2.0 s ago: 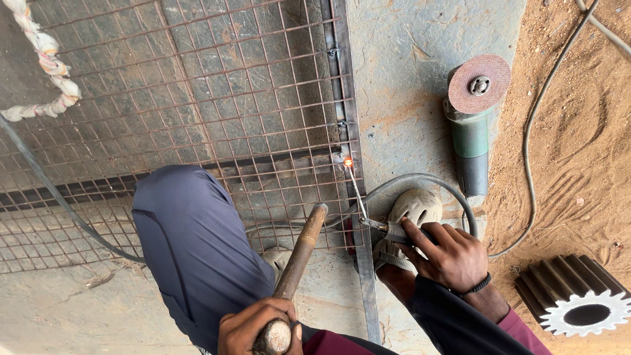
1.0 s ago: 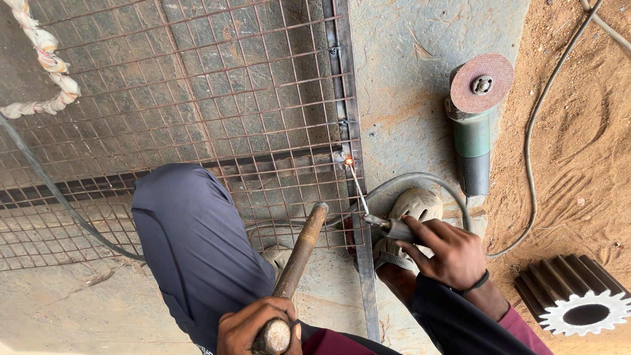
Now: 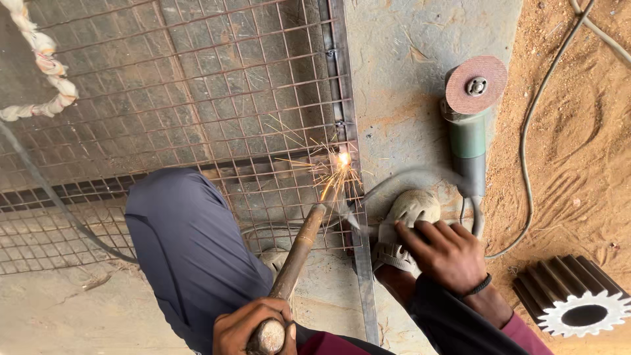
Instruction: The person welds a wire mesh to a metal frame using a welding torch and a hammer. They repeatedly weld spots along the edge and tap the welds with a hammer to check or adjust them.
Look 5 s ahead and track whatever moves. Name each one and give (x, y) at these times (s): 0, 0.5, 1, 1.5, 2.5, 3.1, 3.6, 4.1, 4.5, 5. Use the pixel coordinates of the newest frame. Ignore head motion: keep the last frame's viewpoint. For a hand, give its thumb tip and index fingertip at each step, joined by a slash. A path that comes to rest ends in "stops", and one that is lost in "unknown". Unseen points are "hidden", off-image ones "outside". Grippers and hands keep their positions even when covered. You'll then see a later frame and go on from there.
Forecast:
wooden-handled hammer: (290, 271) (288, 272) (289, 271) (289, 270) (289, 269) (289, 270) (288, 267) (291, 262) (292, 246) (290, 241)
left hand: (291, 325)/(280, 328) (291, 325)/(281, 328) (290, 324)/(282, 325) (293, 325)/(282, 327) (292, 324)/(280, 327) (292, 324)/(281, 329) (292, 323)/(282, 323) (290, 315)/(283, 314) (278, 294)/(279, 290) (278, 284)/(280, 283)
right hand: (409, 247)/(403, 223) (401, 245)/(402, 215) (403, 248)/(401, 218) (400, 246)/(403, 216) (402, 248)/(400, 217) (398, 244)/(400, 213) stops

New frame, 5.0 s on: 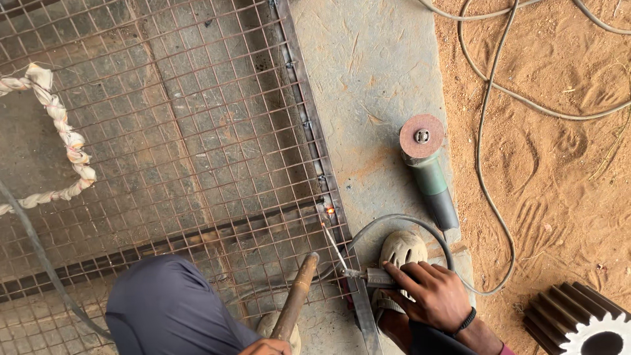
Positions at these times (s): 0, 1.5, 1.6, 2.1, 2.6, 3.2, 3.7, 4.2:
wooden-handled hammer: (292, 308) (313, 207) (312, 242) (330, 258) (329, 253) (321, 268) (184, 289) (197, 271)
welding electrode holder with rod and cable: (385, 279) (413, 256) (412, 263) (412, 255) (413, 256) (411, 255) (410, 257) (388, 210)
left hand: (283, 354)/(285, 354) (332, 225)/(325, 223) (333, 258)/(314, 239) (343, 271)/(338, 267) (341, 257)/(330, 256) (334, 274)/(332, 273) (208, 294)/(209, 302) (209, 254)/(214, 258)
right hand: (393, 297)/(388, 263) (405, 269)/(420, 243) (407, 268)/(420, 243) (405, 266)/(418, 242) (405, 266)/(418, 242) (403, 264)/(415, 240) (405, 270)/(418, 241) (376, 226)/(395, 190)

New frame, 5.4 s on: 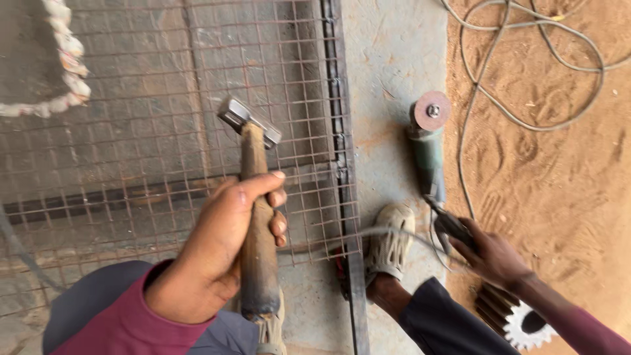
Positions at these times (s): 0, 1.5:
wooden-handled hammer: (255, 197) (249, 209)
welding electrode holder with rod and cable: (453, 229) (487, 227)
left hand: (278, 174)/(276, 188) (262, 180)/(269, 199)
right hand: (451, 236)/(456, 217) (497, 240)/(497, 215)

